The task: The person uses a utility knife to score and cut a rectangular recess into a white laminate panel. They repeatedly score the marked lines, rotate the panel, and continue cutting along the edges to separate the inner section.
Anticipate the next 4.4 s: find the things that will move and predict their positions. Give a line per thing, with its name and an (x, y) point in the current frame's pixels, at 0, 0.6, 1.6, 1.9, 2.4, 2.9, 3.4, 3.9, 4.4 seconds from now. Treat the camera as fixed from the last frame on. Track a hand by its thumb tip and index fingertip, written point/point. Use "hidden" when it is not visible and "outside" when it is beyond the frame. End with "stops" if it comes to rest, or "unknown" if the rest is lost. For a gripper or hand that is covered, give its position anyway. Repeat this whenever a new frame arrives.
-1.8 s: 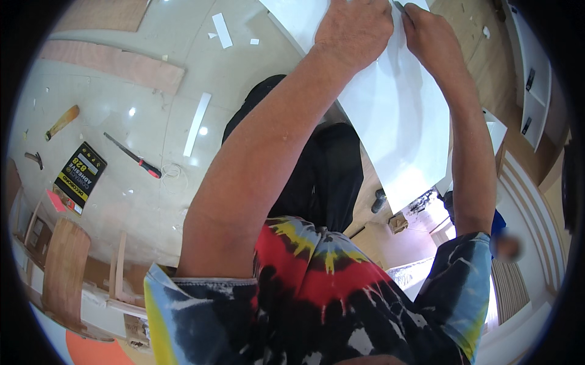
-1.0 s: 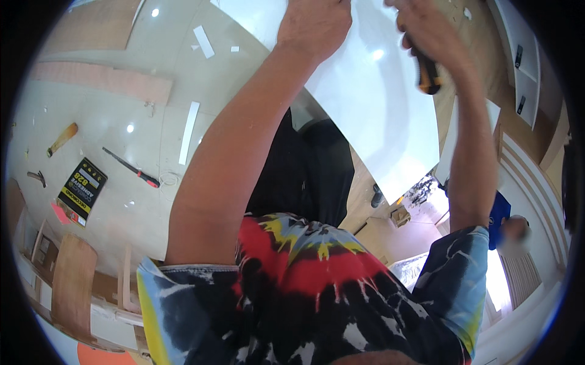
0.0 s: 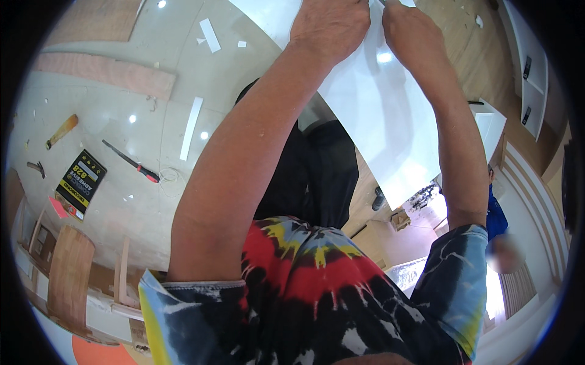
black and yellow utility knife: (385, 5) (387, 8) (387, 10) (387, 9) (390, 13) (388, 13) (381, 10) (392, 22) (387, 15)
right hand: (394, 14)/(397, 16) (390, 15)/(394, 18) (392, 17)/(398, 22) (395, 19)/(398, 22) (395, 24)/(398, 26) (392, 22)/(398, 27) (391, 21)/(394, 24) (395, 31)/(398, 32) (394, 24)/(397, 29)

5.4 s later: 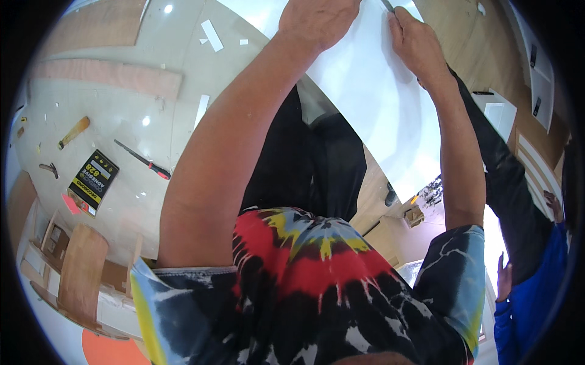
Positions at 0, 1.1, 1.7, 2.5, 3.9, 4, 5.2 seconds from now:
black and yellow utility knife: (391, 11) (378, 6) (382, 8) (380, 7) (403, 52) (395, 52) (384, 8)
left hand: outside (352, 5)/outside (353, 3)/outside (351, 2)/outside (345, 7)/outside (345, 8)/outside (357, 9)/outside

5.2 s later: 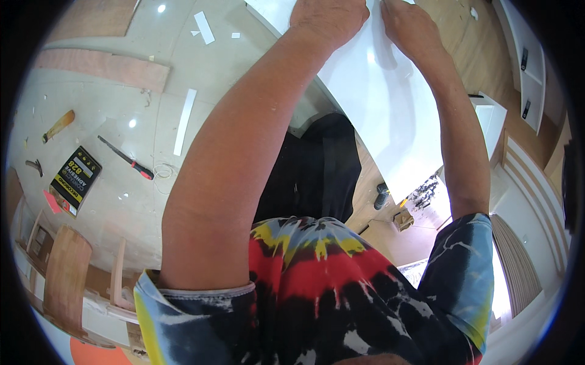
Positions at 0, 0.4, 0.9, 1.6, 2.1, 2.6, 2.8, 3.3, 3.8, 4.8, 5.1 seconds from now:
right hand: (390, 7)/(393, 13) (390, 10)/(393, 15) (388, 7)/(393, 13) (389, 10)/(393, 17) (386, 9)/(389, 14) (388, 12)/(391, 17) (388, 13)/(392, 18) (387, 10)/(389, 18) (389, 15)/(392, 21) (393, 20)/(393, 26) (390, 15)/(390, 19)

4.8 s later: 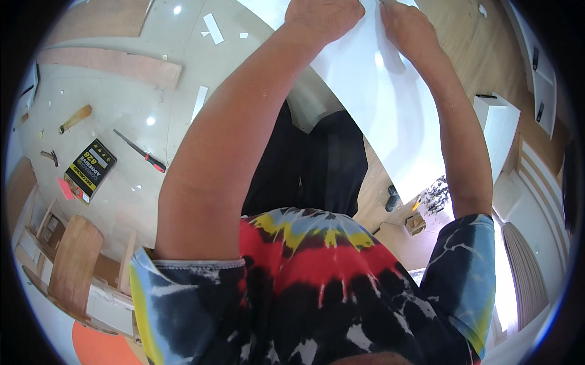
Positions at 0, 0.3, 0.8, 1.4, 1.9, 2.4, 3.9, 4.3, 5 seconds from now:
black and yellow utility knife: (382, 3) outside (389, 4) (342, 173) (306, 193) (293, 177) (307, 183) (345, 164) (324, 36)
left hand: (351, 1)/outside outside outside (315, 62)/(319, 45) (275, 178)/(282, 163) (268, 167)/(274, 151) unknown
right hand: (390, 8)/(391, 15) (387, 3)/(387, 8) (387, 3)/(393, 9) (346, 159)/(350, 137) (304, 201)/(309, 158) (298, 167)/(288, 153) (311, 175)/(302, 165) (346, 155)/(342, 143) (324, 38)/(327, 47)

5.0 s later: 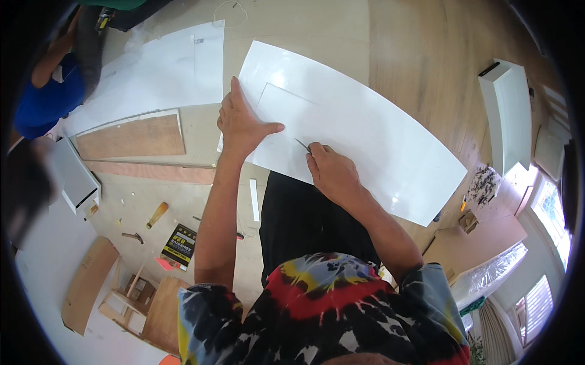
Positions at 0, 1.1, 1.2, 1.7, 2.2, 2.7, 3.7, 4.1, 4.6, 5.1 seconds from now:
black and yellow utility knife: (311, 151) (284, 143) (284, 143) (287, 147) stops
left hand: (280, 128)/(231, 82) (268, 124)/(245, 92) (269, 124)/(246, 93) (270, 126)/(246, 93) (269, 126)/(244, 93) (273, 132)/(237, 84) (273, 133)/(243, 87) stops
right hand: (311, 156)/(316, 157) (290, 153)/(294, 150) (294, 156)/(296, 152) (305, 162)/(300, 155) (303, 162)/(299, 155) (303, 163)/(301, 154) (303, 163)/(303, 157) (303, 165)/(303, 159) (302, 159)/(304, 157) (306, 165)/(304, 157)

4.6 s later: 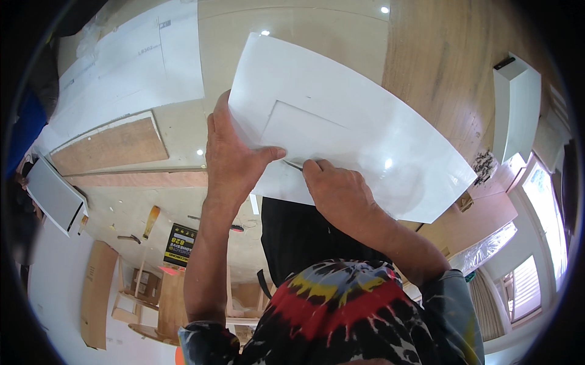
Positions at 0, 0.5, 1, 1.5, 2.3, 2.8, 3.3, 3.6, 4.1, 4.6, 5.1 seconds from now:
right hand: (316, 179)/(319, 177) (320, 183)/(318, 176) (318, 188)/(317, 178) (324, 177)/(322, 174) (324, 183)/(323, 176) (322, 181)/(320, 178) (328, 181)/(327, 177) stops

